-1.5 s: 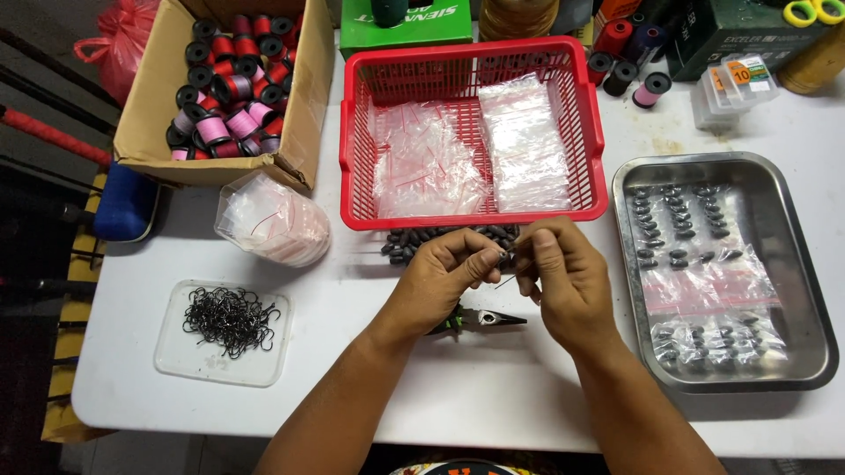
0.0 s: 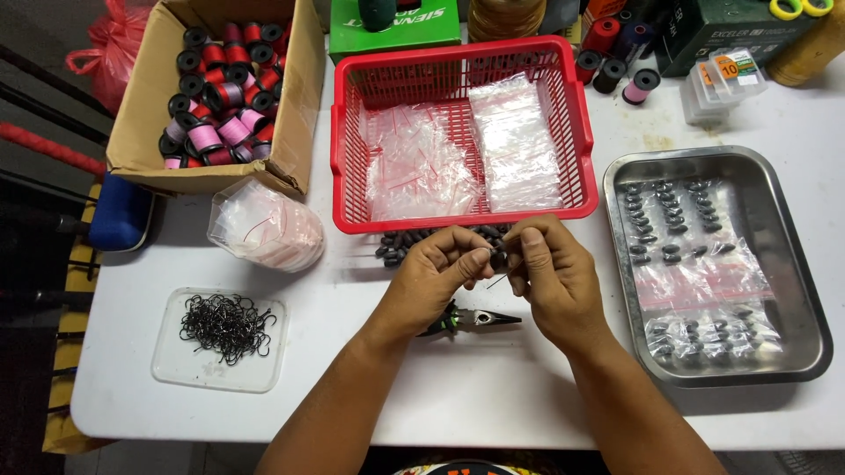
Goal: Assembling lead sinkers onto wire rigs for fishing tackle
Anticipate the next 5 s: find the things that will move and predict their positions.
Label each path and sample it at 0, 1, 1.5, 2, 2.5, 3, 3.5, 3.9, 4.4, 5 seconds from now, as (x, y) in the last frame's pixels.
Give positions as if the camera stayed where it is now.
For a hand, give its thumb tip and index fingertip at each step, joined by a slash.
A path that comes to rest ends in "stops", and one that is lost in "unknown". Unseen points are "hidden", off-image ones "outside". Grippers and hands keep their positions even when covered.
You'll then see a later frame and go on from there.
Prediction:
left hand: (488, 250)/(492, 245) (486, 248)/(493, 253) (488, 247)/(496, 258) (489, 250)/(497, 257) (487, 249)/(495, 259) (488, 251)/(497, 263) (489, 252)/(498, 265) (488, 251)/(496, 262) (487, 247)/(490, 245) (489, 249)/(492, 251)
right hand: (532, 230)/(504, 241) (526, 234)/(500, 246) (523, 233)/(499, 244) (527, 233)/(503, 245) (523, 236)/(499, 251) (523, 238)/(501, 255) (520, 237)/(499, 258) (515, 241)/(496, 260) (517, 238)/(497, 252) (520, 236)/(495, 248)

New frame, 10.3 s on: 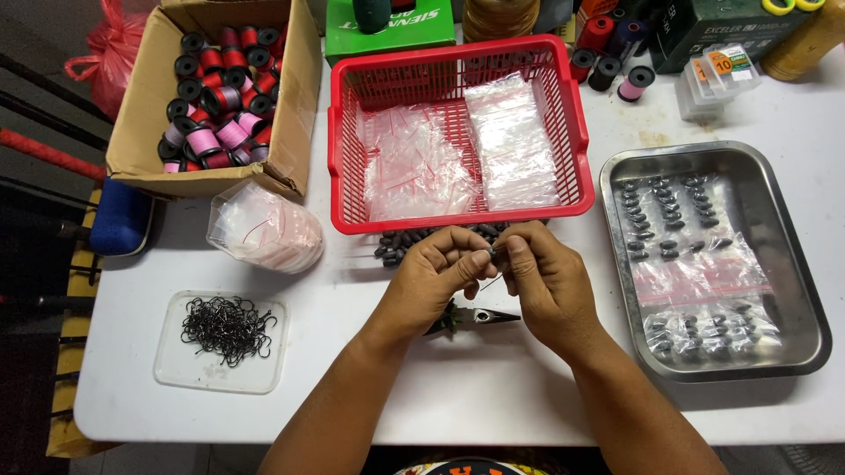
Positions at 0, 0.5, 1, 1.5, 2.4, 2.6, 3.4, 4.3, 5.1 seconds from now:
right hand: (518, 237)/(495, 250) (541, 230)/(511, 238) (522, 236)/(497, 248) (537, 231)/(509, 242) (533, 235)/(506, 247) (522, 238)/(498, 251) stops

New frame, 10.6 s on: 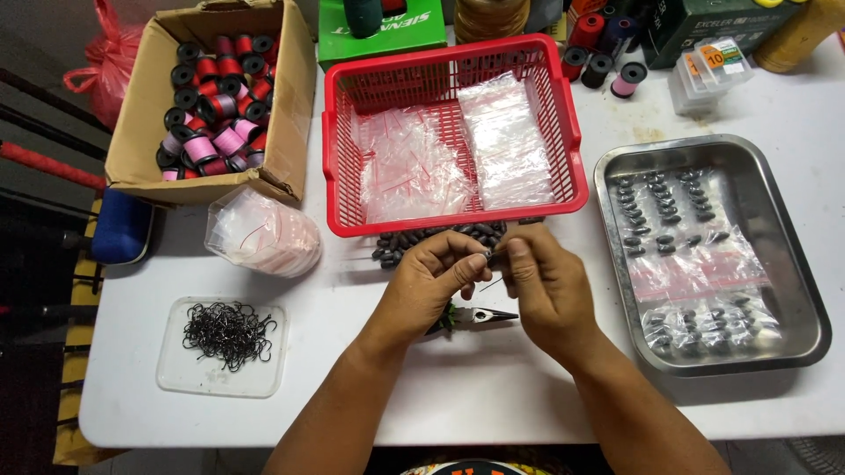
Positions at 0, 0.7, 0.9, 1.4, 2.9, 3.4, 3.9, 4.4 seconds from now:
left hand: (487, 257)/(487, 251) (483, 253)/(487, 247) (482, 252)/(485, 243) (479, 251)/(484, 249) (482, 254)/(487, 252) (482, 253)/(487, 253) (480, 251)/(487, 255) (472, 243)/(484, 264)

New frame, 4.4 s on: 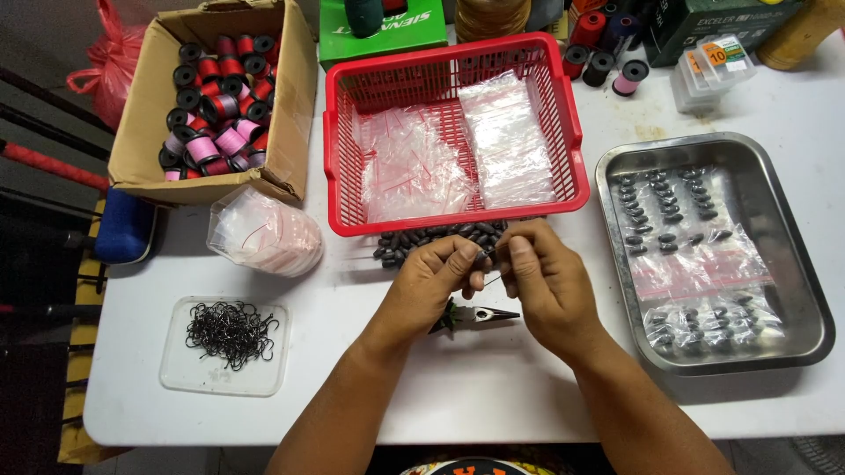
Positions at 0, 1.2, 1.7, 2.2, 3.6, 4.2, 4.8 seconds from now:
small dark lead sinker: (481, 257) (481, 257) (482, 257) (484, 260) (479, 262) (471, 240) (471, 245)
thin metal wire: (498, 277) (506, 271) (507, 270) (503, 281) (488, 283) (518, 239) (517, 239)
left hand: (472, 242)/(484, 263) (473, 244)/(485, 254) (474, 245)/(484, 255) (476, 247)/(488, 256) (472, 243)/(485, 270) (464, 240)/(461, 228) (478, 249)/(470, 237)
right hand: (524, 237)/(500, 248) (544, 234)/(519, 242) (546, 236)/(519, 242) (533, 239)/(510, 250) (506, 252)/(487, 266) (556, 234)/(528, 240) (550, 235)/(525, 241)

